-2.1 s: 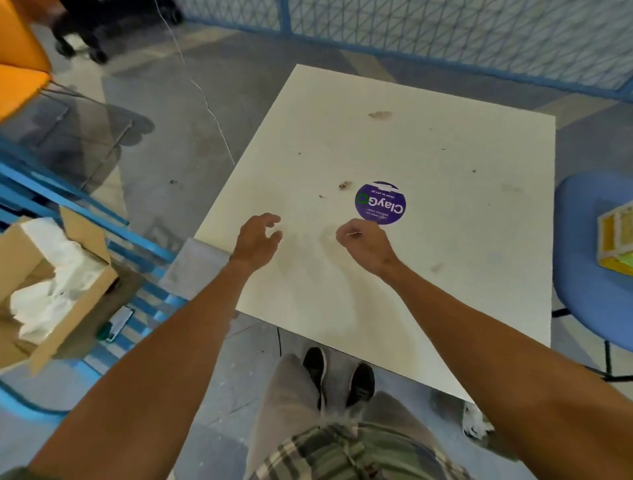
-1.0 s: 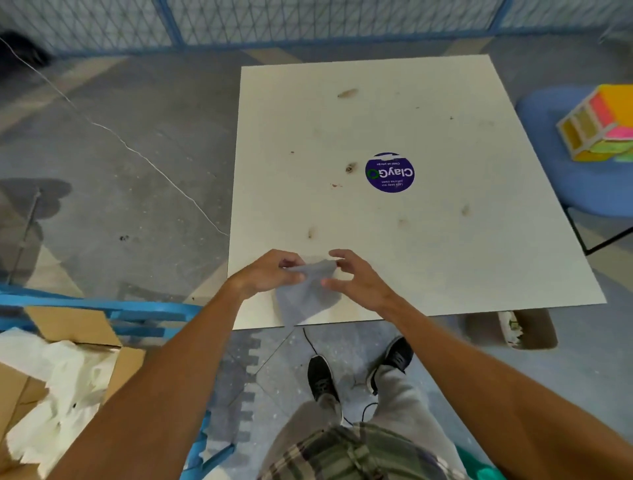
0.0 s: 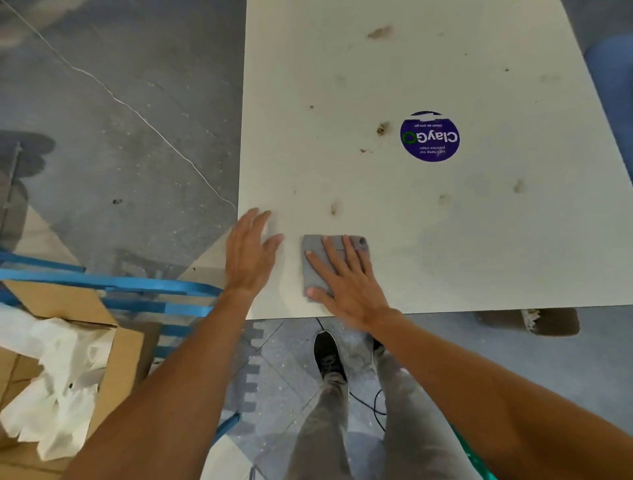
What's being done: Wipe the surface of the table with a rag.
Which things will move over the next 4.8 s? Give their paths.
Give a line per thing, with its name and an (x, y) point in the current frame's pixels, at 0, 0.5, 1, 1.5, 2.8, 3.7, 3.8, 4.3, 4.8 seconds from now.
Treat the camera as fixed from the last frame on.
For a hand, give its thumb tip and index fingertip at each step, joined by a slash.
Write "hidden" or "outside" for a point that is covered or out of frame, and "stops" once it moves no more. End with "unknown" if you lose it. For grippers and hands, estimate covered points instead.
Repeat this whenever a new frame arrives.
grey folded rag: (335, 267) (315, 269) (284, 271) (267, 261) (316, 258) (334, 248) (320, 260) (425, 287) (455, 288)
left hand: (276, 233)/(265, 212) (238, 240)/(239, 238) (226, 250)/(242, 246) (214, 223)/(239, 233) (258, 207)/(242, 197) (259, 208)/(250, 192) (259, 210)/(251, 193) (350, 272)/(358, 255) (377, 269)/(382, 251)
right hand: (310, 289)/(313, 251) (303, 290)/(292, 261) (272, 290)/(264, 257) (261, 280)/(259, 249) (295, 272)/(308, 240) (309, 253)/(329, 225) (297, 266)/(313, 236) (394, 288)/(417, 260) (417, 293)/(440, 264)

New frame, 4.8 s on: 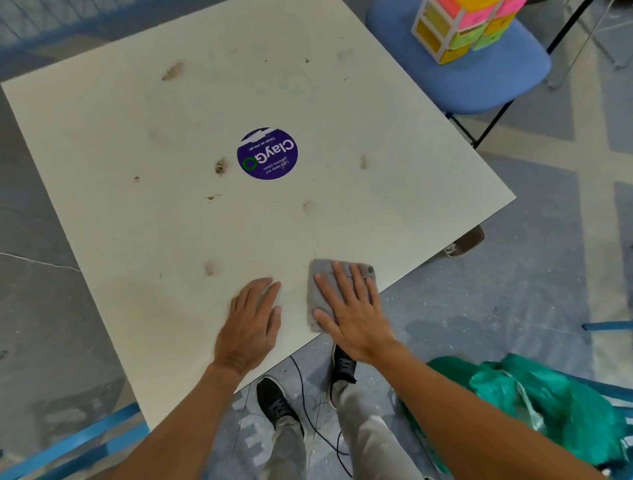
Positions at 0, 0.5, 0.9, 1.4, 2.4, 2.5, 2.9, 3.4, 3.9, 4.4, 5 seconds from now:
grey folded rag: (341, 295) (315, 287) (311, 270) (263, 308) (260, 281) (272, 284) (249, 316) (225, 312) (228, 299) (214, 280) (192, 296)
left hand: (275, 307)/(274, 285) (261, 304)/(262, 287) (255, 308)/(255, 289) (273, 319)/(264, 296) (275, 282)/(266, 264) (290, 286)/(283, 271) (267, 302)/(267, 297) (241, 303)/(232, 283) (248, 294)/(237, 268) (241, 275)/(224, 251) (224, 287)/(201, 263)
right hand: (319, 310)/(326, 271) (295, 305)/(294, 270) (292, 281)/(295, 247) (295, 271)/(277, 248) (314, 267)/(307, 241) (319, 269)/(306, 242) (291, 265)/(275, 245) (281, 264)/(265, 243) (288, 263)/(265, 240) (303, 258)/(273, 237) (271, 252)/(251, 237)

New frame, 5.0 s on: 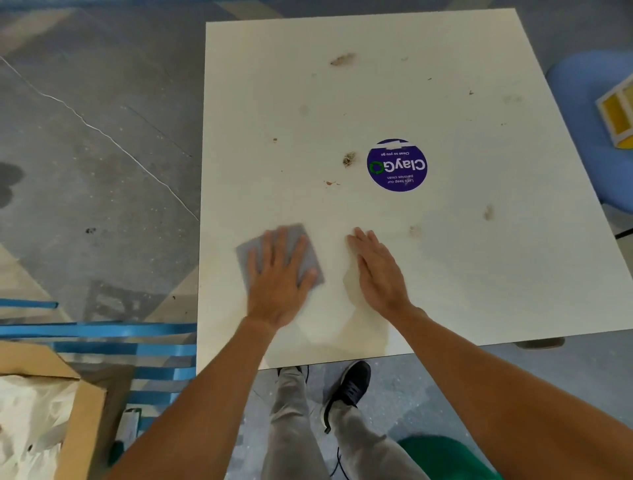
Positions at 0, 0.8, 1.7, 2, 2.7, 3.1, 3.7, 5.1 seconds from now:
grey folded rag: (280, 262) (307, 293) (328, 300) (248, 239) (258, 235) (269, 220) (320, 242) (480, 291)
left hand: (311, 268)/(298, 237) (333, 314)/(342, 280) (355, 317)/(358, 281) (278, 238)/(263, 209) (287, 244)/(281, 213) (300, 234)/(293, 203) (351, 260)/(348, 226) (508, 317)/(513, 278)
right hand: (364, 257)/(352, 234) (418, 300)/(399, 273) (378, 270)/(371, 243) (352, 269)/(358, 238) (327, 255)/(335, 225) (388, 264)/(387, 243) (396, 311)/(412, 284) (545, 333)/(597, 309)

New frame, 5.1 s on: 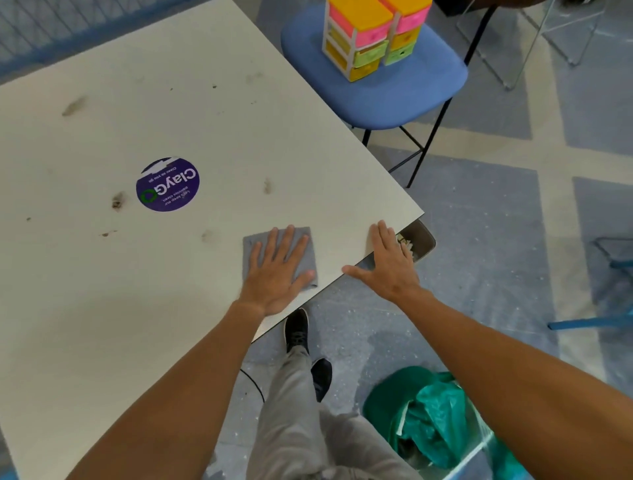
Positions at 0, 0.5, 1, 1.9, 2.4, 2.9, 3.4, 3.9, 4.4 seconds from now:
grey folded rag: (280, 262) (302, 236) (318, 234) (369, 232) (355, 219) (365, 210) (343, 207) (344, 210) (368, 191)
left hand: (310, 271)/(302, 235) (332, 243)/(323, 210) (348, 229)/(324, 206) (393, 237)/(387, 209) (381, 220)/(366, 192) (391, 209)/(377, 183) (370, 202)/(346, 177) (312, 212)/(308, 204) (316, 234)/(304, 218)
right hand: (344, 267)/(377, 224) (389, 242)/(384, 228) (414, 230)/(416, 197) (418, 207)/(404, 189) (406, 205)/(392, 178) (417, 209)/(396, 186) (416, 209)/(396, 186) (370, 191)/(359, 174) (339, 193)/(342, 163)

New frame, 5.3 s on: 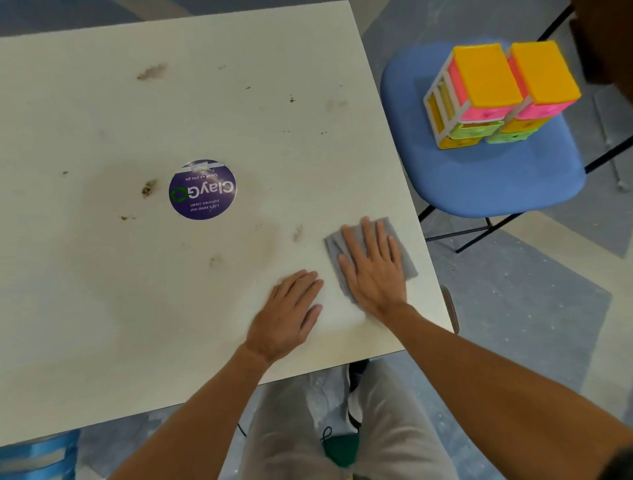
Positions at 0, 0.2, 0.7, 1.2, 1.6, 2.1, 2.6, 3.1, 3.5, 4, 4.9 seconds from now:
grey folded rag: (372, 259) (390, 264) (341, 330) (275, 356) (368, 264) (327, 227) (335, 217) (370, 205) (360, 224) (290, 230) (289, 178)
left hand: (319, 305)/(317, 281) (311, 303)/(311, 284) (216, 327)/(206, 313) (169, 344)/(168, 338) (178, 331)/(151, 337) (178, 331)/(156, 331) (175, 330)/(155, 328) (175, 331)/(156, 329) (177, 329)/(159, 324) stops
right hand: (348, 256)/(356, 226) (367, 266)/(372, 235) (321, 350)/(311, 311) (262, 381)/(240, 347) (349, 267)/(345, 235) (304, 227)/(309, 198) (314, 217)/(313, 189) (349, 200)/(357, 174) (337, 223)/(349, 193) (269, 236)/(270, 208) (267, 183)/(271, 154)

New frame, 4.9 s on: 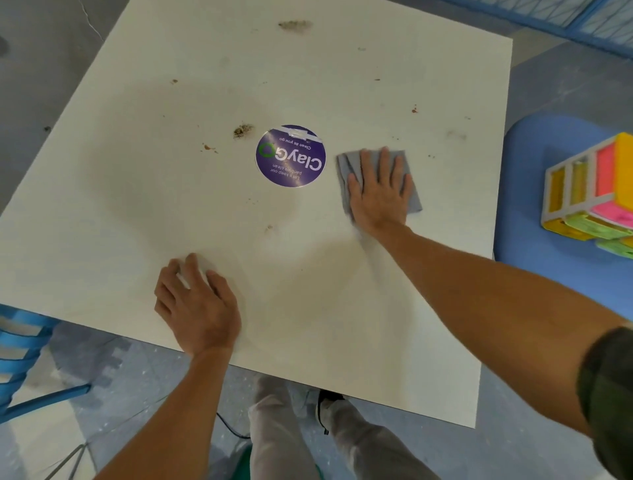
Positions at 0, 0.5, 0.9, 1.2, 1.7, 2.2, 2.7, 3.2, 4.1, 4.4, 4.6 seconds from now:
grey folded rag: (378, 184) (463, 217) (414, 200) (472, 205) (473, 206) (410, 221) (408, 212) (416, 217) (340, 278) (373, 223) (318, 266)
right hand: (354, 179)/(371, 153) (442, 206)/(461, 183) (392, 193)/(406, 166) (449, 193)/(468, 174) (450, 196)/(468, 175) (386, 219)/(399, 190) (381, 204)/(404, 180) (391, 215)/(404, 186) (318, 291)/(317, 257) (347, 221)/(360, 191) (295, 277)/(295, 244)

